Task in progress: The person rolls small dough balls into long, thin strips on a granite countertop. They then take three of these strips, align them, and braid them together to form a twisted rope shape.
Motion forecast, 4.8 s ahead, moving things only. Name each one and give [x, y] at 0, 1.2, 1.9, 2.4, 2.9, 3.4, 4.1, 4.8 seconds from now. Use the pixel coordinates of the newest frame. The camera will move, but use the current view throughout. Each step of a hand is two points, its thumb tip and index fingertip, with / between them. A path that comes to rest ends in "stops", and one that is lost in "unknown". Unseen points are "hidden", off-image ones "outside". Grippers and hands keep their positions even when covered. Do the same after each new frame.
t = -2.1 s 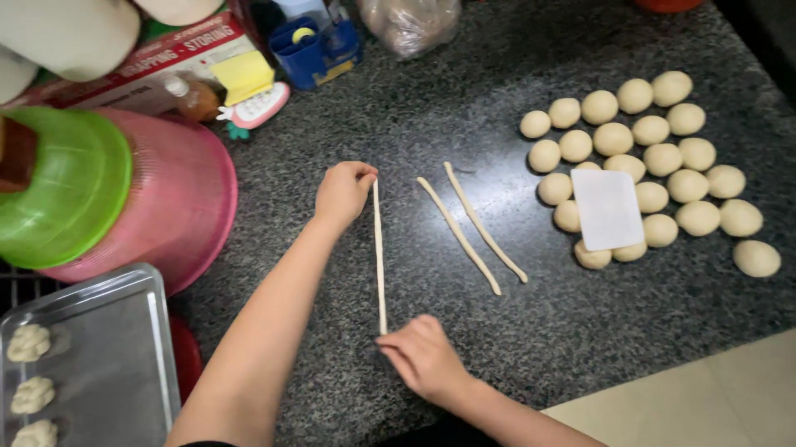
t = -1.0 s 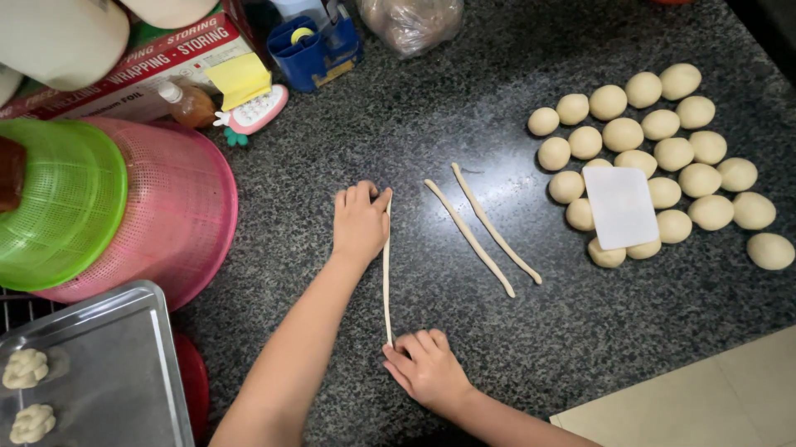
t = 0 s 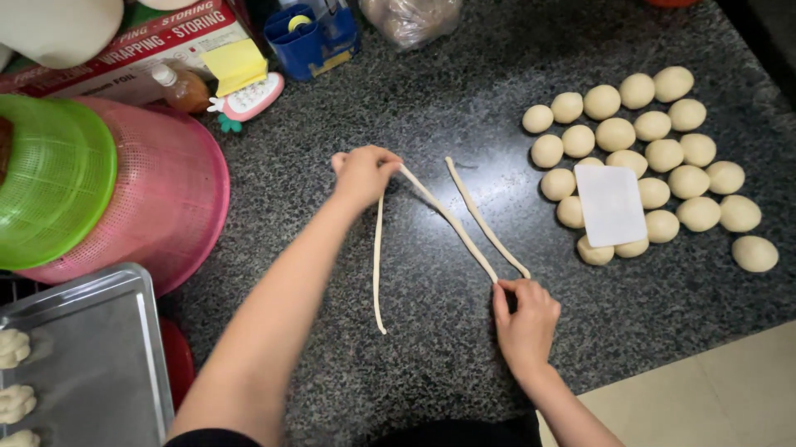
thin dough strip: [453, 221] [448, 245] stops
left hand: [399, 164]/[402, 165] [381, 200]/[388, 182] [389, 294]/[357, 303] [346, 322]/[342, 321] [356, 246]/[343, 253] [444, 166]/[444, 164] [385, 179]/[385, 177] [376, 188]/[384, 185]
right hand: [497, 289]/[500, 288] [522, 309]/[517, 296] [513, 275]/[527, 262] [523, 271]/[528, 269] [525, 274]/[530, 270] [561, 255]/[546, 252] [581, 249]/[578, 244] [577, 244]/[576, 246]

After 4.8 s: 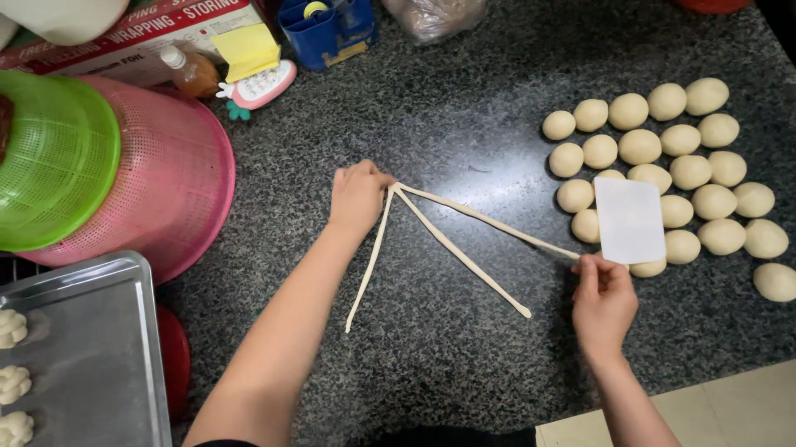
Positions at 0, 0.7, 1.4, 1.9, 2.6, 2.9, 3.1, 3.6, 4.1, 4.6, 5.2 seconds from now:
thin dough strip: [372, 260] [372, 260] [372, 260] [372, 260] [374, 262] [345, 267] [358, 252] [442, 236] [444, 256] stops
thin dough strip: [490, 221] [405, 272] [374, 283] stops
left hand: [384, 187]/[392, 185] [380, 186]/[398, 184] [406, 223]/[396, 182] [397, 204]/[396, 180] [379, 196]/[396, 178] [368, 196]/[399, 181] [360, 201]/[391, 184] [395, 208]/[395, 182] [408, 205]/[397, 184] [407, 207]/[395, 185] [406, 221]/[396, 183]
right hand: [589, 260]/[588, 261] [424, 343]/[422, 331] [343, 388]/[335, 387] [352, 387]/[355, 390] [349, 326]/[349, 324] [308, 334]/[312, 334] [347, 298]/[341, 295] [487, 256]/[488, 252] [496, 320]/[484, 313] [515, 306]/[520, 291] [513, 306]/[523, 292]

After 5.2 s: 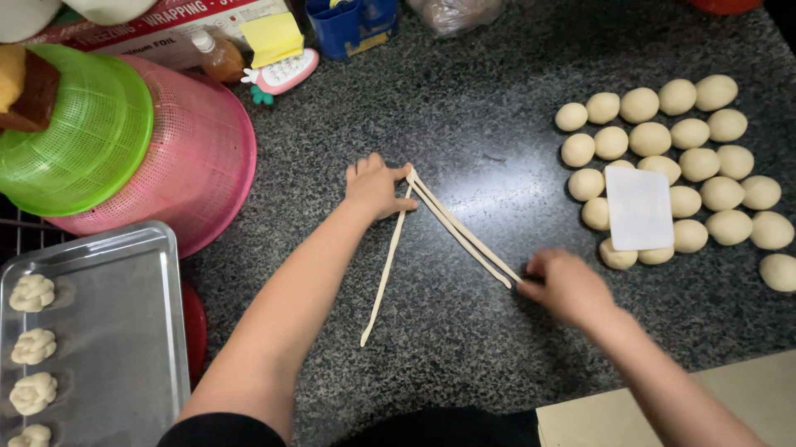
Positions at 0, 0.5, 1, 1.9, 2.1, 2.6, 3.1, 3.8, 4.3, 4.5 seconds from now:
thin dough strip: [456, 235] [456, 235] [456, 235] [456, 235] [456, 235] [456, 235] [456, 235] [475, 220] [486, 196] [487, 197]
thin dough strip: [470, 235] [467, 234] [471, 143] [443, 185] [401, 236] [411, 247] [400, 254] stops
left hand: [418, 205]/[409, 169] [386, 216]/[384, 209] [398, 188]/[399, 183] [412, 162]/[414, 170] [408, 162]/[411, 169] [406, 164]/[411, 181] [406, 167]/[410, 175] [410, 164]/[414, 168] [413, 167]/[417, 169] [419, 175]/[417, 170]
right hand: [520, 286]/[531, 274] [535, 253]/[544, 253] [531, 114]/[530, 97] [465, 189]/[462, 188] [413, 278]/[409, 269] [408, 322]/[400, 317] [370, 342]/[379, 340] [538, 232]/[545, 236] [554, 219]/[554, 215] [565, 238]/[562, 211]

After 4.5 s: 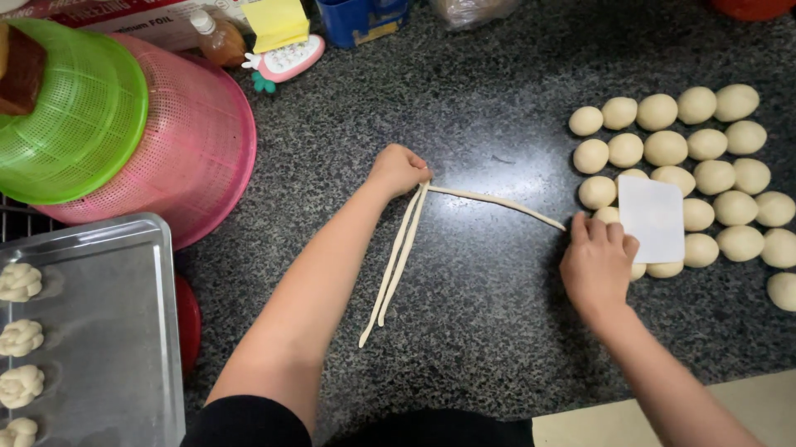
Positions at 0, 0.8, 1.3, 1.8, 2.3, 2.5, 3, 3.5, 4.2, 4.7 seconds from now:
thin dough strip: [495, 200] [492, 200] [492, 200] [492, 200] [492, 200] [492, 200] [492, 200] [492, 199] [435, 237] [417, 241]
thin dough strip: [391, 263] [393, 260] [490, 188] [504, 217] stops
left hand: [426, 174]/[424, 169] [428, 169]/[420, 172] [426, 171]/[421, 169] [427, 170]/[418, 168] [426, 168]/[421, 169] [421, 169]/[422, 170] [432, 195]/[419, 170] [427, 182]/[420, 170] stops
right hand: [574, 247]/[573, 219] [337, 321]/[346, 318] [549, 191]/[548, 189] [585, 232]/[588, 229] [573, 252]/[583, 245] [579, 255]/[576, 248] [578, 271]/[575, 248] [544, 226]/[556, 217] [435, 282]/[438, 280] [394, 306]/[384, 304]

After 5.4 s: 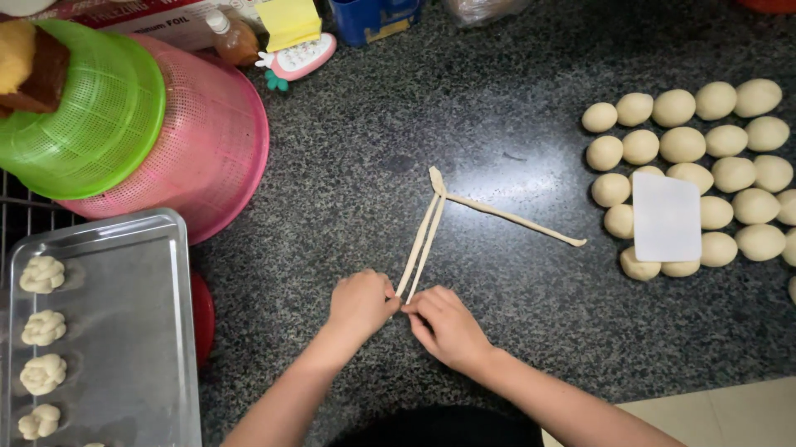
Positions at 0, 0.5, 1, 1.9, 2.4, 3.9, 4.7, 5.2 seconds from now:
thin dough strip: [425, 248] [424, 244] [421, 254] [421, 254] [421, 254] [500, 232] [512, 235] [537, 284]
thin dough strip: [414, 252] [402, 240] [482, 227] [498, 216] hidden [517, 225] [512, 198] [472, 232]
thin dough strip: [515, 219] [515, 219] [510, 219] [516, 187] [471, 212] [428, 277] stops
left hand: [392, 298]/[390, 298] [396, 249]/[405, 253] [500, 245]/[501, 244] [558, 232]/[563, 235] [530, 329]/[533, 337] [506, 237]/[504, 236] [534, 234]/[534, 240] [439, 308]/[435, 300]
right hand: [410, 318]/[407, 312] [379, 323]/[385, 317] [552, 260]/[550, 241] [573, 161]/[571, 146] [475, 223]/[470, 209] [535, 275]/[539, 275] [554, 180]/[549, 175] [441, 261]/[438, 253]

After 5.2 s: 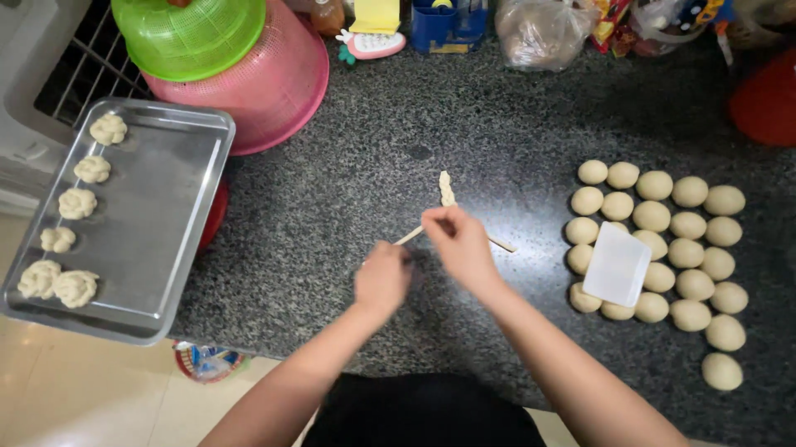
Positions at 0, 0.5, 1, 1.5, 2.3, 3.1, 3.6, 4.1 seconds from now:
thin dough strip: [498, 242] [498, 242] [498, 242] [492, 229] [438, 225] [424, 242] [432, 243] [439, 243]
thin dough strip: [457, 219] [422, 237] [418, 240] [415, 244] [415, 244] [416, 240] [444, 233] [466, 241]
thin dough strip: [408, 237] [401, 235] [444, 231] [471, 237] [485, 241] stops
left hand: [408, 269]/[407, 264] [367, 242]/[363, 246] [441, 228]/[447, 233] [505, 259]/[502, 262] [518, 282]/[516, 264] [394, 264]/[388, 260] [459, 253]/[460, 250] [490, 269]/[484, 268]
right hand: [423, 223]/[423, 217] [388, 274]/[386, 268] [439, 271]/[437, 261] [519, 247]/[521, 250] [414, 250]/[415, 248] [404, 277]/[407, 274] [398, 298]/[397, 294] [447, 325]/[441, 312]

